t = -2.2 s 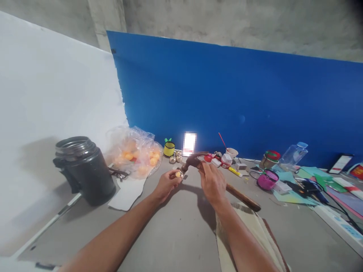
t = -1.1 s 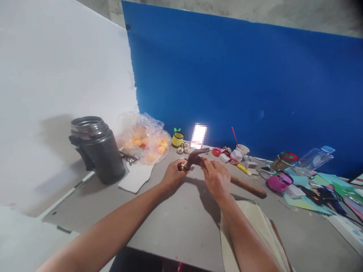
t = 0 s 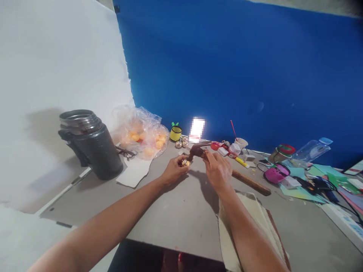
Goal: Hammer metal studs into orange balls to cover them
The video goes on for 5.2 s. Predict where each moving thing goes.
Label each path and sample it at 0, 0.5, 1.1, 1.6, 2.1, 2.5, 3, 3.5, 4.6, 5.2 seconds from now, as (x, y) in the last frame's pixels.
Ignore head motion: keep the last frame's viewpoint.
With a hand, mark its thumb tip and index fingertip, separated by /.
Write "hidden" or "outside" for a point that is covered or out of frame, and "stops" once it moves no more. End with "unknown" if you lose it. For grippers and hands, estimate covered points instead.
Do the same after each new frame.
claw hammer with wooden handle: (227, 171) (238, 185) stops
orange ball with metal studs: (185, 162) (182, 163) (175, 158) hidden hidden hidden hidden hidden (187, 163) (185, 167)
left hand: (191, 168)/(191, 161) (184, 156)/(187, 160) (183, 157)/(183, 160) (188, 157)/(188, 157) (186, 159)/(187, 160) unknown
right hand: (208, 158)/(206, 152) (219, 165)/(218, 161) (204, 163)/(202, 163) (201, 166)/(200, 166) (201, 165)/(200, 166) (201, 166)/(199, 166) (201, 166)/(200, 166) (201, 166)/(200, 167) (197, 161)/(195, 160) (193, 164)/(192, 166)

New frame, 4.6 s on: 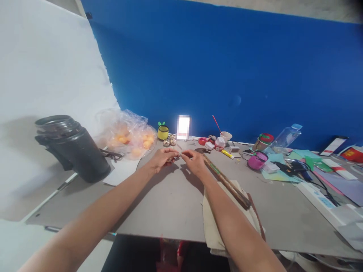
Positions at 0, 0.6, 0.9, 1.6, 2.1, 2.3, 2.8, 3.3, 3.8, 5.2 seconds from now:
left hand: (179, 154)/(176, 154) (177, 154)/(175, 158) (176, 160)/(177, 153) (177, 156)/(178, 155) (179, 165)/(174, 157) (179, 166)/(177, 158) (179, 167)/(179, 162) (179, 166)/(175, 159) (179, 165)/(176, 158) (180, 170)/(180, 166)
right hand: (182, 156)/(180, 156) (177, 159)/(177, 161) (181, 155)/(181, 155) (180, 157)/(182, 156) (180, 157)/(182, 156) (178, 159)/(180, 158) (176, 162)/(179, 162) (176, 162)/(179, 162) (176, 161)/(179, 161) (176, 167)/(180, 165)

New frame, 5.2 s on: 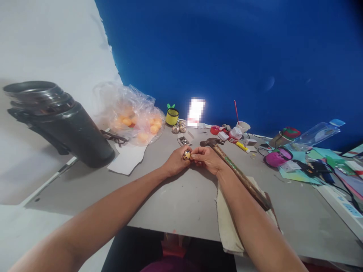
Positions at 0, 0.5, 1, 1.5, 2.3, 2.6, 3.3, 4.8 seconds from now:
claw hammer with wooden handle: (236, 170) (236, 170) (236, 170) (236, 170) (236, 170) (236, 170) (234, 168) (226, 154)
orange ball with metal studs: (187, 155) (187, 155) (187, 154) (187, 155) (186, 153) (188, 150) (185, 147) (182, 147)
left hand: (193, 161)/(192, 157) (190, 161)/(190, 156) (193, 161)/(190, 156) (196, 162)/(193, 153) (190, 147)/(191, 149) (191, 145)/(192, 146) (190, 147)/(189, 145) (188, 154)/(185, 149)
right hand: (190, 159)/(193, 156) (189, 157)/(192, 157) (188, 154)/(191, 155) (188, 153)/(194, 157) (197, 144)/(197, 150) (197, 144)/(199, 151) (213, 146)/(217, 143) (205, 142)/(206, 136)

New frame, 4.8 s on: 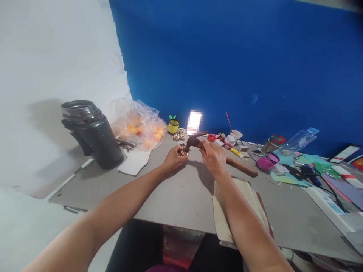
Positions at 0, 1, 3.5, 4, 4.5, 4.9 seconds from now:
claw hammer with wooden handle: (220, 157) (231, 169) (229, 154) stops
orange ball with metal studs: (183, 152) (185, 154) (179, 164) (184, 166) stops
left hand: (188, 158)/(185, 154) (188, 160)/(187, 155) (183, 167)/(184, 167) (183, 172)/(186, 166) (180, 174)/(179, 160) (184, 173)/(185, 164)
right hand: (202, 147)/(203, 143) (211, 154)/(212, 151) unknown

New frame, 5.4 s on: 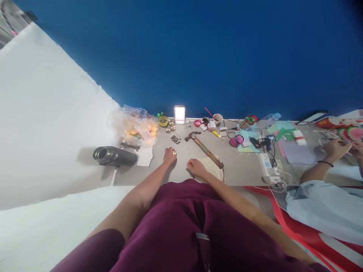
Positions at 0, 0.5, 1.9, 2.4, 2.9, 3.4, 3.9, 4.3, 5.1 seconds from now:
claw hammer with wooden handle: (204, 149) (204, 149) (203, 148) (202, 154) (196, 159) stops
right hand: (188, 167)/(188, 165) (195, 180)/(198, 184) (203, 152)/(203, 147) (197, 149)/(198, 148) (191, 159)/(192, 158) (191, 161)/(191, 159) stops

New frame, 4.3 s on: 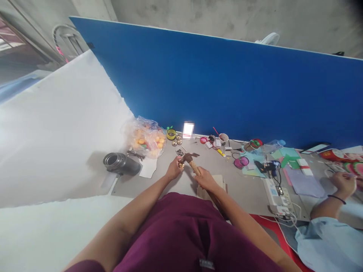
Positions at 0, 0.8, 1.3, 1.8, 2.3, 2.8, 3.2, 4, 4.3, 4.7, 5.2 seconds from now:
claw hammer with wooden handle: (202, 178) (202, 177) (201, 177) (208, 171) (207, 167) (212, 168) stops
orange ball with metal studs: (180, 165) (179, 164) (179, 163) (173, 162) (188, 165) (187, 167) (188, 168) (190, 163) stops
left hand: (182, 170)/(183, 160) (182, 170)/(182, 165) (182, 167)/(182, 164) (181, 163)/(178, 163) (189, 167)/(191, 166) (186, 170)/(190, 170) (188, 171)/(192, 169) (192, 168)/(191, 161) stops
right hand: (197, 176)/(195, 174) (195, 176)/(194, 175) (196, 176)/(194, 174) (199, 163)/(200, 162) (203, 162)/(203, 161) (196, 159)/(194, 162) (195, 160)/(192, 163) (193, 157)/(193, 160) (191, 158)/(191, 162) (190, 160)/(189, 159) (190, 161)/(190, 160)

